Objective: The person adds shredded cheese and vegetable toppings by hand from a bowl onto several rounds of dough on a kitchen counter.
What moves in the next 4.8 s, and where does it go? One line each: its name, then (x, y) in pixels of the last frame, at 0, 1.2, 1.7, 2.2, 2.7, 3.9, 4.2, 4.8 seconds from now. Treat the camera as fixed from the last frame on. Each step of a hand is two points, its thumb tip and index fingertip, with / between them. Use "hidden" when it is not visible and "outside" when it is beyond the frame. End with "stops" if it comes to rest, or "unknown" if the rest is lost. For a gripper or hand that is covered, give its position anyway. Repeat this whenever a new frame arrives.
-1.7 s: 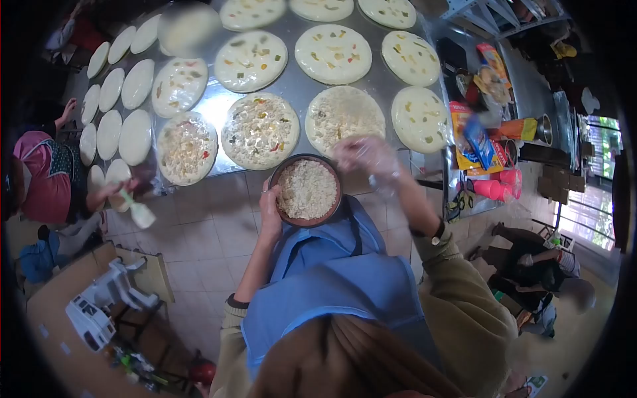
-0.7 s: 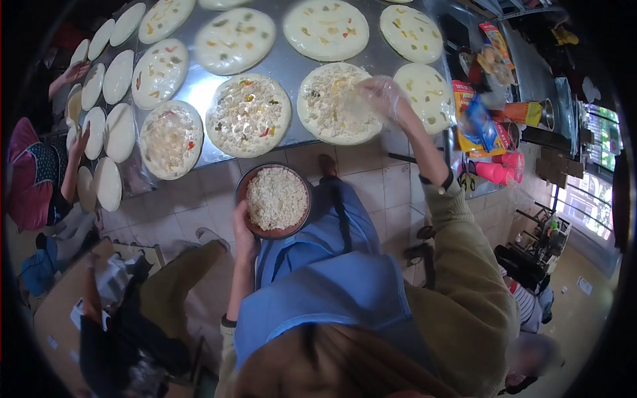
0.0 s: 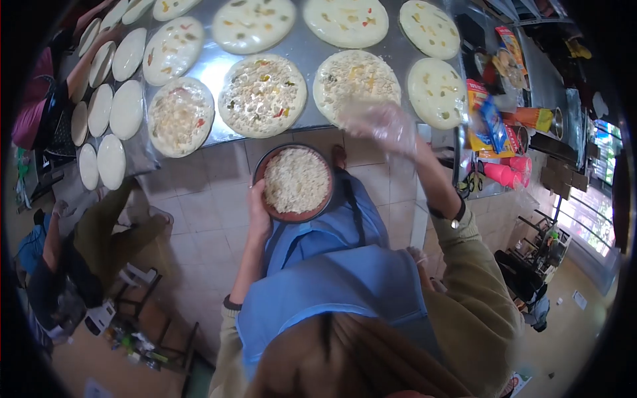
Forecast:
brown bowl of shredded cheese: (294, 183) (434, 162) (449, 152) (436, 154) (429, 159) (428, 160) (436, 153) (441, 149)
left hand: (260, 183)/(272, 173) (414, 155)/(411, 141) (432, 143)/(426, 131) (416, 147)/(415, 138) (410, 155)/(407, 144) (407, 157)/(404, 145) (418, 149)/(412, 137) (424, 144)/(418, 132)
right hand: (349, 121)/(342, 122) (441, 184)/(433, 177) (460, 154)/(453, 151) (453, 88)/(446, 82) (455, 90)/(450, 88) (428, 92)/(423, 89) (449, 148)/(438, 135) (452, 154)/(445, 149)

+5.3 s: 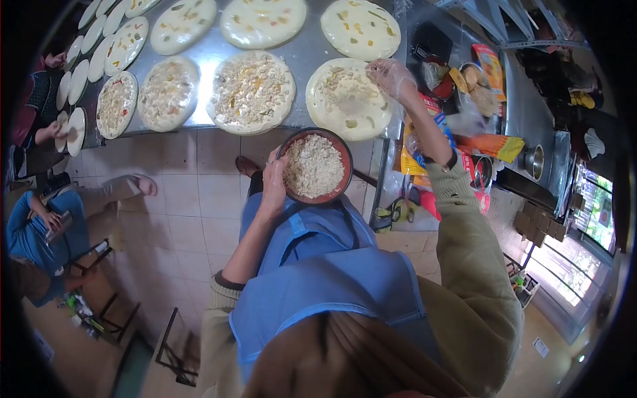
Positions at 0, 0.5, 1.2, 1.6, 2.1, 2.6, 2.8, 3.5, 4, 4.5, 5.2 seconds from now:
brown bowl of shredded cheese: (315, 166) (318, 165) (322, 170) (324, 168) (323, 170) (331, 173) (329, 176) (333, 167) (330, 167) (331, 167) (324, 169)
left hand: (283, 158)/(289, 145) (286, 156)/(295, 146) (292, 163)/(297, 151) (294, 160)/(299, 147) (294, 164)/(296, 152) (302, 162)/(308, 151) (303, 164)/(308, 156) (310, 153)/(315, 148) (307, 155)/(310, 150) (306, 156)/(311, 150) (301, 159)/(305, 153)
right hand: (374, 73)/(370, 70) (388, 100)/(387, 93) (378, 107)/(374, 97) (349, 161)/(340, 148) (325, 190)/(320, 184) (374, 122)/(370, 118) (361, 122)/(360, 115) (351, 125)/(345, 120) (340, 127)/(334, 117) (328, 116)/(325, 112) (308, 65)/(303, 62)

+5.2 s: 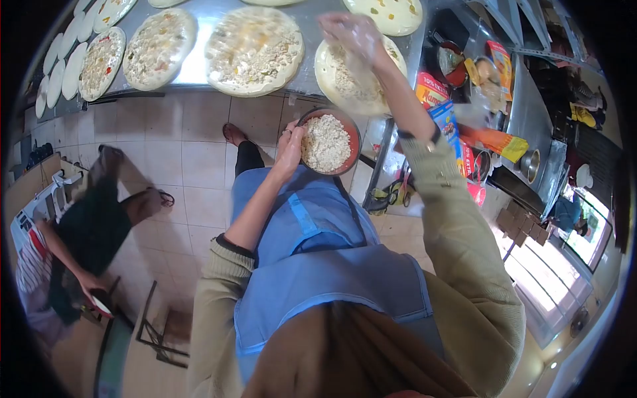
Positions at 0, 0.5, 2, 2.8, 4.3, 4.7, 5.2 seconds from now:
brown bowl of shredded cheese: (327, 141) (328, 140) (315, 149) (310, 155) (342, 153) (352, 150) (351, 146)
left hand: (303, 128)/(307, 122) (303, 128)/(308, 122) (289, 137)/(294, 131) (280, 142)/(289, 136) (320, 135)/(325, 128) (333, 130)/(335, 129) (333, 128)/(334, 123)
right hand: (326, 25)/(320, 21) (328, 65)/(324, 62) (351, 43)/(350, 40) (366, 55)/(365, 52) (353, 148)/(347, 139) (400, 103)/(396, 93) (376, 111)/(371, 101)

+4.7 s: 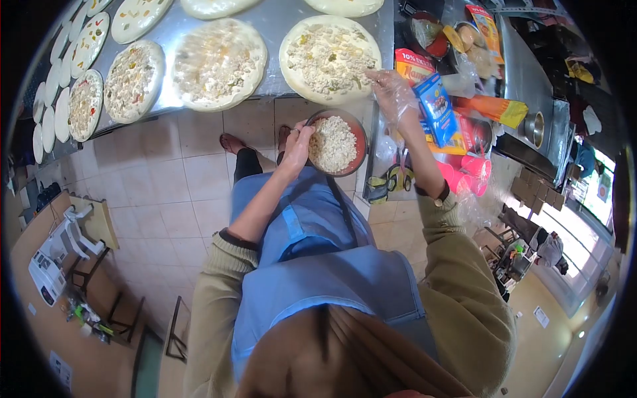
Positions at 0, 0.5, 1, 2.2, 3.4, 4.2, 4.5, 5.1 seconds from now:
brown bowl of shredded cheese: (334, 142) (333, 139) (332, 139) (312, 153) (311, 142) (316, 125) (295, 139) (267, 157)
left hand: (310, 126)/(315, 124) (310, 124)/(313, 118) (306, 120)/(314, 120) (283, 139)/(296, 138) (279, 134)/(282, 119) (278, 115)/(283, 101) (256, 133)/(262, 118) (229, 160)/(235, 142)
right hand: (375, 85)/(369, 75) (351, 99)/(344, 89) (363, 90)/(359, 83) (379, 63)/(375, 58) (320, 174)/(309, 160) (349, 64)/(345, 62) (347, 24)/(344, 18) (328, 12)/(325, 18)

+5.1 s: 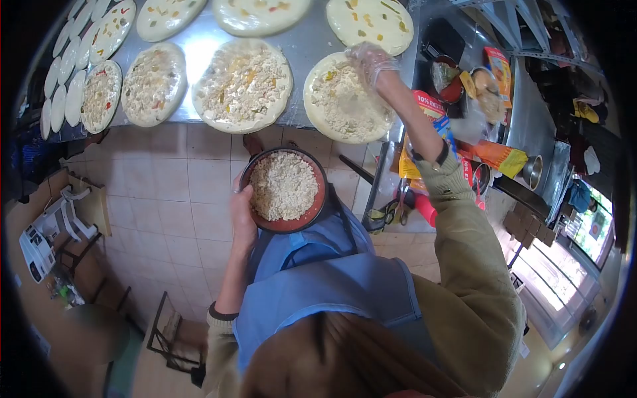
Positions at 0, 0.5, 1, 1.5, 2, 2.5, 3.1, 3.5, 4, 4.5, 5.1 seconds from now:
brown bowl of shredded cheese: (284, 190) (271, 180) (252, 152) (256, 142) (257, 126) (246, 130) (229, 136) (216, 147) (207, 160) (202, 160) (198, 160)
left hand: (248, 189)/(254, 170) (235, 174)/(243, 156) (217, 140)/(230, 122) (222, 123)/(236, 111) (214, 106)/(229, 103) (200, 122)/(217, 116) (182, 127)/(200, 121) (169, 134)/(190, 129) (162, 146)/(184, 141) (160, 148)/(181, 142) (156, 148)/(179, 143)
right hand: (358, 53)/(353, 56) (339, 67)/(334, 63) (251, 147)/(251, 138) (240, 161)/(238, 154) (388, 77)/(389, 75) (362, 70)/(358, 63) (361, 104)/(361, 98) (409, 116)/(407, 110) (400, 102)/(400, 94) (402, 105)/(399, 98) (342, 119)/(338, 110)

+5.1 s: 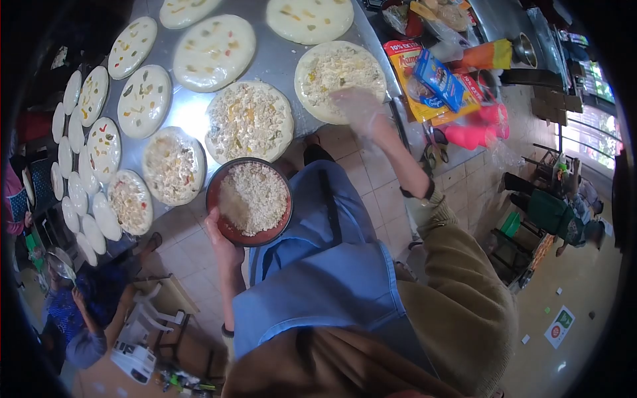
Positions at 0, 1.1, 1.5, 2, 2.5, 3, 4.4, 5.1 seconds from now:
brown bowl of shredded cheese: (249, 202) (261, 190) (277, 178) (290, 132) (321, 53) (306, 58) (285, 80) (294, 78)
left hand: (208, 212)/(225, 198) (221, 196)/(229, 183) (237, 177)/(248, 165) (254, 128)/(255, 113) (283, 45)/(285, 43) (266, 64)/(275, 61) (245, 93)/(253, 88) (251, 89)/(260, 86)
right hand: (343, 104)/(334, 99) (275, 195)/(268, 186) (288, 203)/(281, 197) (300, 160)/(293, 139) (330, 69)/(316, 69) outside (292, 19)/(289, 19) (301, 0)/(294, 1)

